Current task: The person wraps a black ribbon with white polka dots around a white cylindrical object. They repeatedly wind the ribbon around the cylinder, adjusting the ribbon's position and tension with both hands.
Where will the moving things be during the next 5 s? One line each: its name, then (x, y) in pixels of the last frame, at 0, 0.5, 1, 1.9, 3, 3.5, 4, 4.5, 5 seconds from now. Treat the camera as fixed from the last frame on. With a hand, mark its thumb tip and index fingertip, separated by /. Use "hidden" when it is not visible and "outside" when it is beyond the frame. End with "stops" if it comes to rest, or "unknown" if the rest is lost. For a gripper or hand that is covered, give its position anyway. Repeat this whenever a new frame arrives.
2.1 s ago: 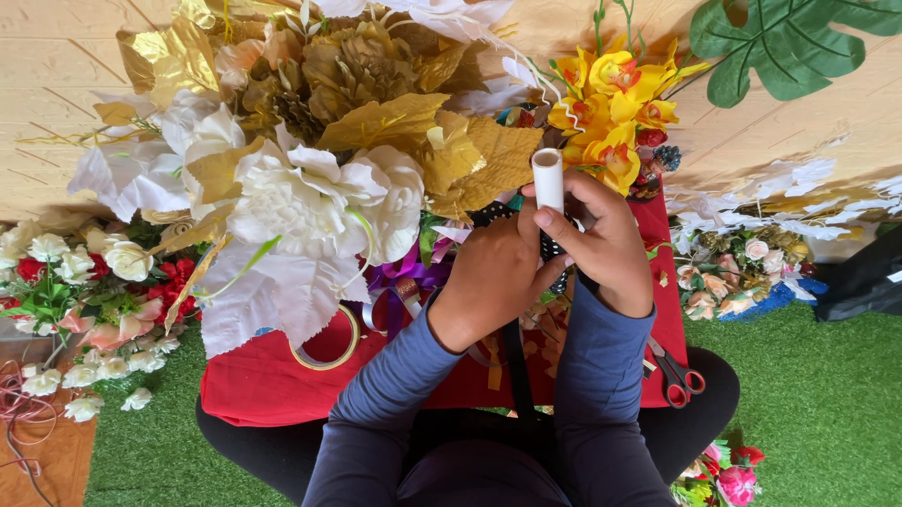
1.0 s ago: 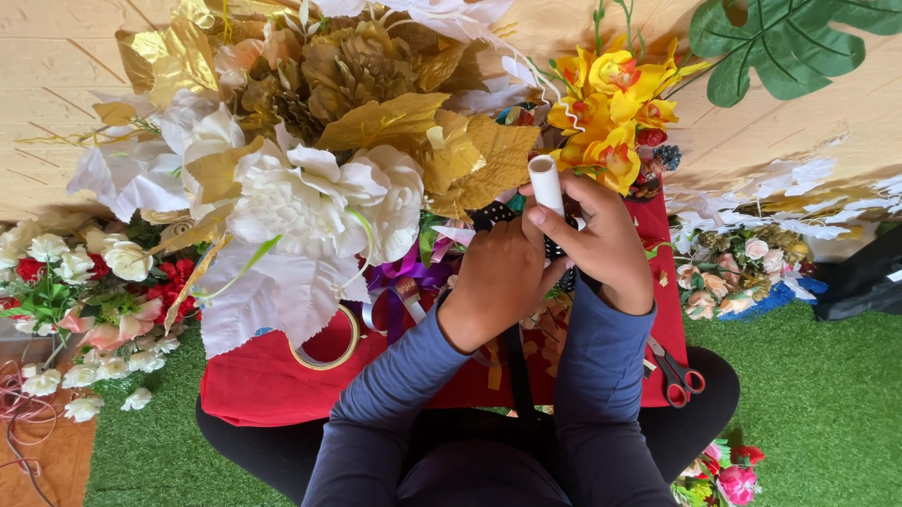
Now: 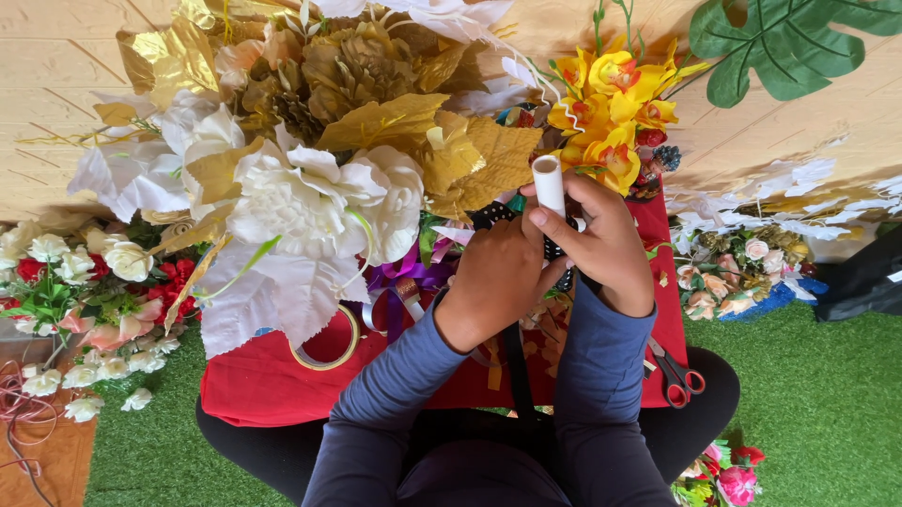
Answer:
white cylindrical tube: (550, 187) (554, 188) (560, 190) (589, 196) (656, 205) (645, 203) (635, 205) (629, 205) (597, 187)
black ribbon with white polka dots: (550, 249) (555, 251) (555, 252) (553, 249) (580, 242) (573, 242) (569, 248) (567, 247) (560, 246)
left hand: (567, 259)/(529, 222) (573, 260)/(534, 227) (571, 262)/(535, 211) (573, 256)/(556, 191) (583, 262)/(579, 230) (572, 248)/(572, 225) (570, 246)/(568, 228) (569, 247)/(566, 227) (573, 250)/(561, 225)
right hand: (528, 212)/(523, 186) (534, 214)/(528, 188) (538, 217)/(533, 190) (560, 221)/(555, 187) (621, 223)/(617, 191) (609, 227)/(606, 195) (601, 228)/(597, 196) (596, 230)/(592, 197) (570, 213)/(565, 184)

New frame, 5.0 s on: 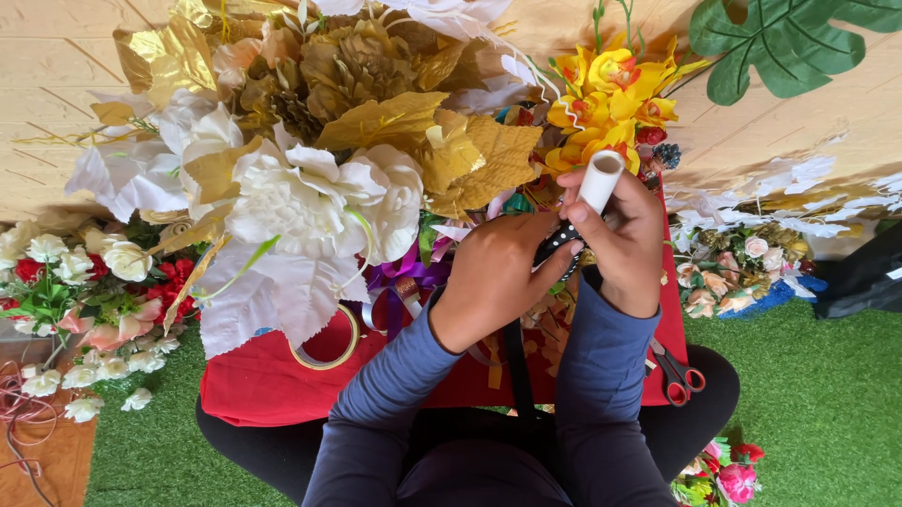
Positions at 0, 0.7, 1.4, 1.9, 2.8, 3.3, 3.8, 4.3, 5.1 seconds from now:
white cylindrical tube: (598, 183) (596, 182) (591, 182) (587, 185) (603, 187) (601, 188) (579, 182) (585, 183) (686, 224)
black ribbon with white polka dots: (561, 242) (563, 245) (568, 245) (568, 244) (569, 241) (569, 241) (565, 238) (566, 238) (578, 252)
left hand: (574, 247)/(562, 222) (578, 250)/(563, 227) (582, 258)/(560, 230) (579, 260)/(558, 238) (584, 253)/(555, 249) (585, 254)/(553, 251) (582, 249)/(553, 251) (585, 249)/(553, 245) (554, 240)/(534, 231)
right hand: (570, 209)/(566, 180) (568, 205)/(564, 179) (564, 203)/(557, 181) (560, 207)/(554, 182) (583, 215)/(567, 188) (580, 216)/(566, 189) (558, 203)/(546, 181) (566, 207)/(550, 183) (657, 251)/(642, 216)

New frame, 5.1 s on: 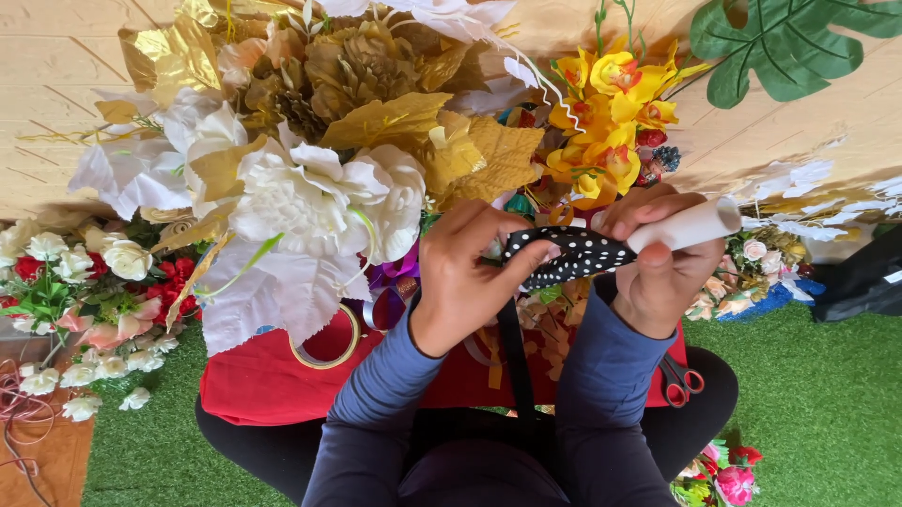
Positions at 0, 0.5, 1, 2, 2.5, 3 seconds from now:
white cylindrical tube: (685, 227) (722, 232) (714, 241) (673, 248) (681, 263) (683, 269)
black ribbon with white polka dots: (578, 253) (603, 263) (612, 275) (577, 272) (581, 291) (588, 300)
left hand: (555, 241)/(535, 232) (559, 260)/(540, 229) (610, 312)/(603, 221) (575, 268)/(576, 252) (571, 264)/(570, 261) (571, 272)/(575, 265)
right hand: (657, 252)/(642, 218) (695, 251)/(678, 240) (683, 251)/(670, 241) (620, 248)/(613, 233) (655, 279)/(634, 271) (667, 295)/(631, 277)

